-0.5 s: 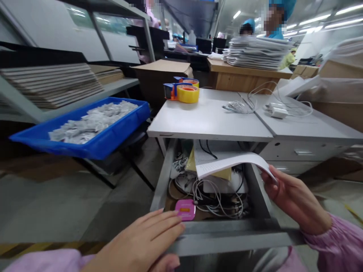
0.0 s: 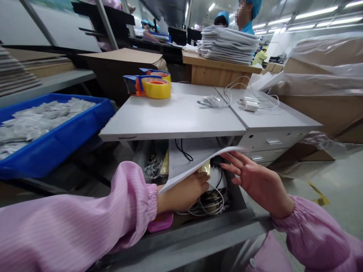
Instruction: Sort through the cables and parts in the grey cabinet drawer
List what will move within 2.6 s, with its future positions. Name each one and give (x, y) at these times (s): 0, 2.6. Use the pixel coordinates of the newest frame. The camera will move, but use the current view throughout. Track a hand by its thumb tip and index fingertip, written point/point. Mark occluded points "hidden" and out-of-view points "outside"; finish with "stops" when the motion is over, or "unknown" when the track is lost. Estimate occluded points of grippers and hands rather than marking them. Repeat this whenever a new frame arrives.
white printed paper sheets: (196, 160) (209, 148)
right hand: (242, 166)/(229, 151) (206, 156)/(196, 150)

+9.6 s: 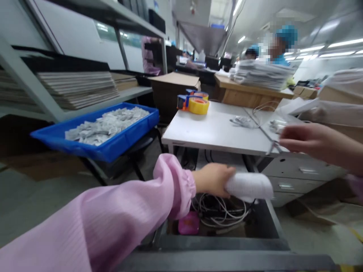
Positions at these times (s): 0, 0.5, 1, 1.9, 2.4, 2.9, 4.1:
white printed paper sheets: (245, 184) (236, 189) (224, 189) (225, 176) (247, 164) (246, 175) (250, 152)
small silver metal clipper: (273, 145) (245, 131) stops
left hand: (230, 197)/(237, 173) (223, 216)/(242, 185) outside/(184, 256) (206, 189)/(210, 188) (221, 150)/(206, 174) (196, 169)/(196, 174) unknown
right hand: (275, 146)/(282, 151) (248, 140)/(247, 137) (244, 228)/(226, 212) (257, 187)/(246, 178) (233, 198)/(216, 190) (231, 176)/(220, 170) (231, 162)/(226, 157)

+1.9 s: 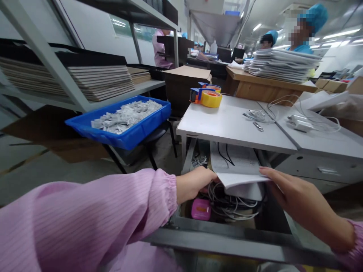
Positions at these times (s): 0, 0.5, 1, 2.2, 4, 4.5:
white printed paper sheets: (237, 169) (262, 159) (259, 170) (264, 147) (239, 170) hidden
wide grey drawer with keyhole: (230, 240) (230, 240) (230, 240) (230, 240) (230, 199) (236, 154)
left hand: (217, 181)/(221, 180) (234, 144)/(218, 167) (208, 161)/(208, 166) unknown
right hand: (271, 182)/(260, 173) (244, 191)/(228, 182) (243, 170)/(231, 164) (243, 156)/(238, 152) unknown

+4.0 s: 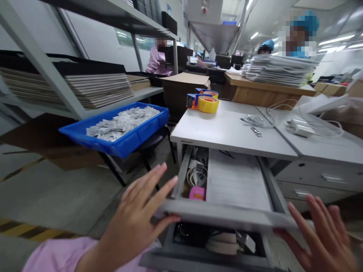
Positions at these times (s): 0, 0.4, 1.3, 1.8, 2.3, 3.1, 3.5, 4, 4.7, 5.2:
wide grey drawer with keyhole: (226, 216) (232, 162) stops
left hand: (174, 212)/(176, 182) (197, 154)/(172, 128) (180, 223)/(185, 222) (193, 214)/(198, 213) (198, 195)/(197, 190) (206, 206)/(202, 201) (202, 212)/(202, 209) (207, 246)/(208, 228) (213, 200)/(220, 196) (210, 232)/(211, 227)

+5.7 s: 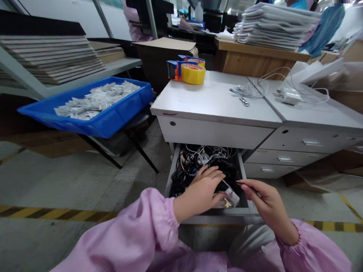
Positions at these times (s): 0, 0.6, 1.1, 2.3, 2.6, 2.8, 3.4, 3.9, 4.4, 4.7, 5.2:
short black cable with connectors: hidden hidden hidden (213, 148) (222, 134) (220, 136) (237, 157) (265, 164) (280, 168) (278, 176) (282, 179)
left hand: (225, 195)/(226, 181) (227, 202)/(224, 201) (228, 197)/(232, 187) (207, 124)/(213, 133) (208, 109)/(219, 120) (210, 111)/(220, 122) (232, 155)/(227, 155) (215, 171)/(225, 163) (257, 175)/(261, 179) (266, 195)/(259, 209) (247, 190)/(246, 192)
right hand: (245, 187)/(238, 184) (250, 209)/(247, 211) (253, 183)/(251, 184) (233, 164)/(229, 162) (216, 178)/(213, 172) (221, 180)/(216, 174) (242, 162)/(242, 159) (266, 150)/(260, 145) (281, 139)/(271, 139) (290, 136)/(286, 142) (306, 134)/(307, 136)

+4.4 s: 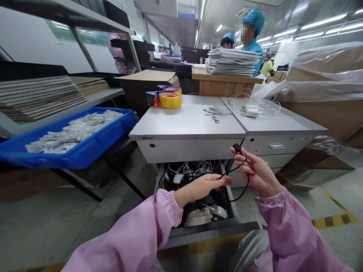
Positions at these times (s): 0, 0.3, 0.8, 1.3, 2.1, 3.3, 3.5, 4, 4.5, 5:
short black cable with connectors: (238, 174) (233, 181) (229, 180) (184, 119) (179, 122) stops
shiny chrome metal part: hidden hidden hidden hidden hidden (157, 220) (146, 223) (159, 214) (181, 124) (177, 121)
left hand: (228, 183)/(234, 186) (233, 199)/(230, 215) (211, 198)/(216, 200) (166, 120)/(170, 118) (163, 205)/(165, 203) (159, 232)/(159, 215) (145, 212)/(148, 213) (147, 210)/(162, 201) (132, 222)/(125, 207) (138, 225)/(140, 215)
right hand: (241, 149)/(235, 149) (248, 145)/(247, 150) (255, 142)/(256, 144) (198, 113)/(201, 109) (191, 227)/(185, 217) (196, 216)/(191, 205) (197, 218)/(191, 206) (170, 230)/(170, 205) (173, 133)/(180, 114) (152, 194)/(150, 185)

